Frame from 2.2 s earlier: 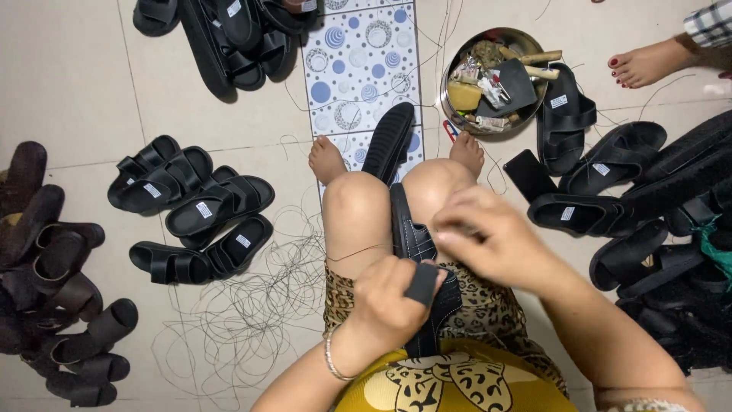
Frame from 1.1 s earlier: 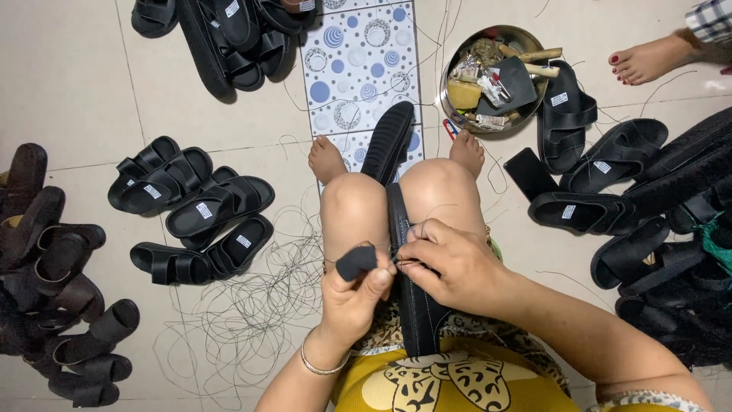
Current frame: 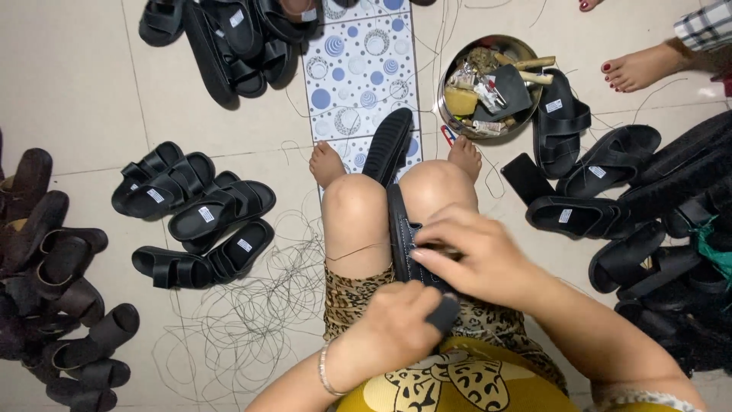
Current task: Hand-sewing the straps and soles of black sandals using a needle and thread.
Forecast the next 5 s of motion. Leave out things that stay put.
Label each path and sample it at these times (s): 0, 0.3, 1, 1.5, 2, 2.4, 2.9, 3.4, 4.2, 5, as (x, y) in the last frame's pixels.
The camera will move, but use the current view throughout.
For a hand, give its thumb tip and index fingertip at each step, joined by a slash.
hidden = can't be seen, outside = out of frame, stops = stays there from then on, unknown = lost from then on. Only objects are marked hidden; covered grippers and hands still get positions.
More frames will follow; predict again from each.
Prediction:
black sandal with white stitching: (414, 265) (404, 257) (409, 256) (421, 272) (421, 272) (421, 272) (421, 272) (417, 255) (414, 245) (410, 252)
sewing awl: (437, 246) (438, 234) (447, 241) (464, 250) (670, 124) (600, 166) (527, 209) (467, 244) hidden (463, 270)
length of sewing thread: (366, 248) (364, 248) (369, 252) (375, 251) (456, 237) (389, 233) (366, 217) (386, 208) (350, 222) (343, 244)
left hand: (441, 318)/(438, 316) (448, 290)/(438, 294) (439, 275)/(435, 285) (430, 330)/(421, 335) (379, 300)/(385, 313) (382, 173)/(381, 179) (296, 144)/(305, 156) (358, 214)/(364, 208) (280, 249)/(273, 234) (420, 296)/(411, 216)
right hand: (421, 256)/(418, 241) (420, 245)/(428, 257) (428, 257)/(429, 253) (445, 264)/(423, 264) (651, 115)/(652, 96) (451, 288)/(463, 298) (456, 217)/(463, 257) (450, 246)/(443, 256) (442, 285)/(436, 273) (468, 293)/(437, 269)

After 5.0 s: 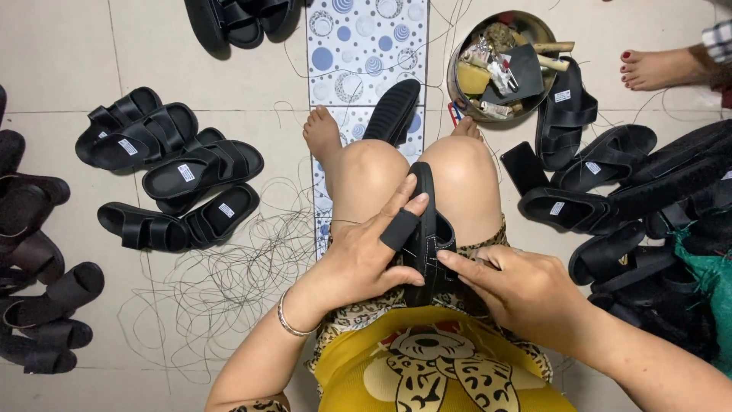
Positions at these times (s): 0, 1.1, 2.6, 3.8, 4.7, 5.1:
sewing awl: (471, 259) (447, 227) hidden hidden (562, 192) (452, 247)
length of sewing thread: (343, 222) (415, 236) (373, 222) (407, 250) (369, 217) (412, 225)
left hand: (423, 283)/(423, 197) (394, 251)/(399, 250) (442, 291)/(428, 305) (392, 287)/(402, 296) (246, 139)/(247, 137) (401, 263)/(404, 186)
right hand: (473, 282)/(445, 256) (455, 234)/(444, 213) (482, 234)/(477, 241) (620, 177)/(628, 154) (543, 186)/(555, 149) (460, 259)/(436, 237)

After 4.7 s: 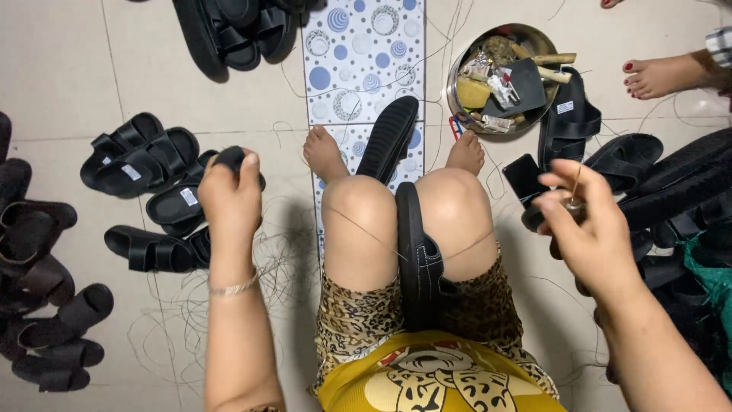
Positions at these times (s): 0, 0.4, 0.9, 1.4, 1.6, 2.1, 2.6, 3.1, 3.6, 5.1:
sewing awl: (565, 208) (454, 266) (452, 266) (441, 253) (436, 248) (505, 246) (526, 235) (501, 236) (464, 266) (548, 204)
length of sewing thread: (372, 235) (415, 244) (415, 244) (408, 247) (405, 249) (459, 251) (373, 241) (380, 236) (381, 240) (370, 216)
left hand: (250, 161)/(252, 158) (405, 281)/(405, 206) (413, 280)/(406, 207) (423, 270)/(410, 202) (397, 260)/(379, 257) (397, 252)/(401, 216) (432, 290)/(424, 294) (435, 293)/(424, 299) (417, 307)/(414, 317) (249, 154)/(238, 172)
right hand: (545, 203)/(557, 165) (463, 278)/(438, 257) (474, 274)/(439, 253) (430, 249)/(429, 232) (447, 257)/(433, 230) (531, 262)/(510, 223) (510, 240)/(511, 255) (479, 245)/(469, 240) (437, 270)/(417, 260) (548, 195)/(551, 161)

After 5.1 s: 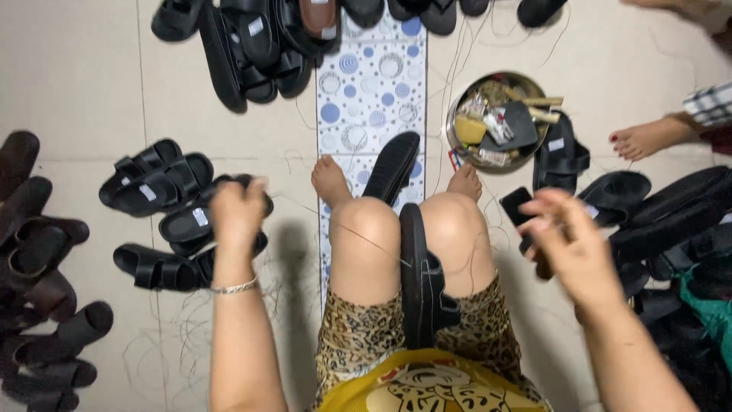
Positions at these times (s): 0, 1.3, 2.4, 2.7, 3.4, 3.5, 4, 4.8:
sewing awl: (538, 233) (439, 270) (530, 261) (505, 275) (579, 218) (588, 211) (554, 215) (501, 222)
length of sewing thread: (372, 241) (408, 272) (385, 266) (377, 267) (364, 263) (455, 260) (402, 238) (378, 258)
left hand: (259, 181)/(247, 197) (415, 288)/(395, 277) (435, 318)/(423, 330) (456, 349)/(438, 351) (419, 316)/(425, 292) (401, 287)/(400, 257) (405, 238)/(411, 228) (332, 226)/(310, 194)
right hand: (537, 225)/(539, 194) (450, 280)/(436, 253) (505, 271)/(490, 243) (480, 278)/(482, 296) (459, 262)/(458, 260) (571, 191)/(572, 199) (459, 312)/(443, 270) (511, 265)/(494, 232)

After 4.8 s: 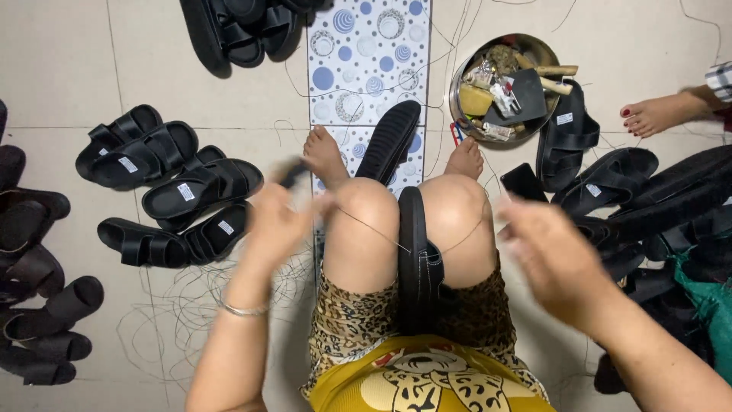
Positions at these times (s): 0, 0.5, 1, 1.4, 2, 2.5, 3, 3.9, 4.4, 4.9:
sewing awl: (506, 197) (490, 221) (475, 244) (460, 246) (440, 249) (492, 237) (497, 272) (492, 260) (644, 158) (494, 259)
length of sewing thread: (375, 232) (406, 249) (406, 249) (406, 252) (407, 255) (386, 244) (384, 247) (388, 247) (446, 244) (458, 230)
left hand: (327, 198)/(303, 164) (416, 291)/(411, 203) (425, 280)/(413, 199) (426, 283)/(409, 214) (405, 245)/(401, 241) (435, 297)/(424, 306) (429, 287)/(422, 298) (435, 325)/(434, 327) (383, 282)/(365, 310) (387, 288)/(394, 293)
right hand: (514, 242)/(498, 208) (477, 271)/(436, 249) (487, 269)/(449, 233) (441, 251)/(446, 239) (452, 258)/(443, 234) (479, 249)/(461, 241) (481, 282)/(474, 262) (477, 265)/(473, 286) (621, 146)/(624, 142) (461, 269)/(466, 281)

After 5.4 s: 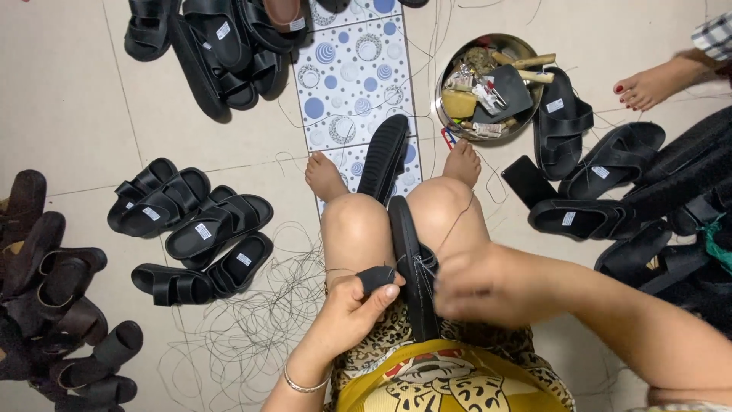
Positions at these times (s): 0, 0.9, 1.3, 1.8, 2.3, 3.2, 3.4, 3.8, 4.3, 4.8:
sewing awl: hidden hidden hidden hidden (442, 266) (431, 255) (425, 260) (438, 265) (455, 271) (474, 277)
length of sewing thread: (448, 231) (428, 221) (435, 205) (369, 235) (435, 246) (401, 261) (398, 261) (407, 272) (458, 263) (437, 250)
left hand: (395, 290)/(403, 288) (387, 216)/(410, 211) (315, 110)/(340, 113) (329, 222)/(310, 184) (406, 296)/(396, 216) (410, 323)/(411, 296) (387, 273)/(392, 260) (386, 278)/(384, 258) (387, 287)/(389, 269) (431, 271)/(413, 276)
right hand: (447, 313)/(446, 315) (451, 302)/(443, 243) (463, 276)/(467, 309) (491, 251)/(466, 223) (452, 282)/(421, 261) (440, 268)/(427, 241) (434, 269)/(422, 246) (472, 280)/(433, 250) (555, 267)/(515, 250) (443, 291)/(447, 291)

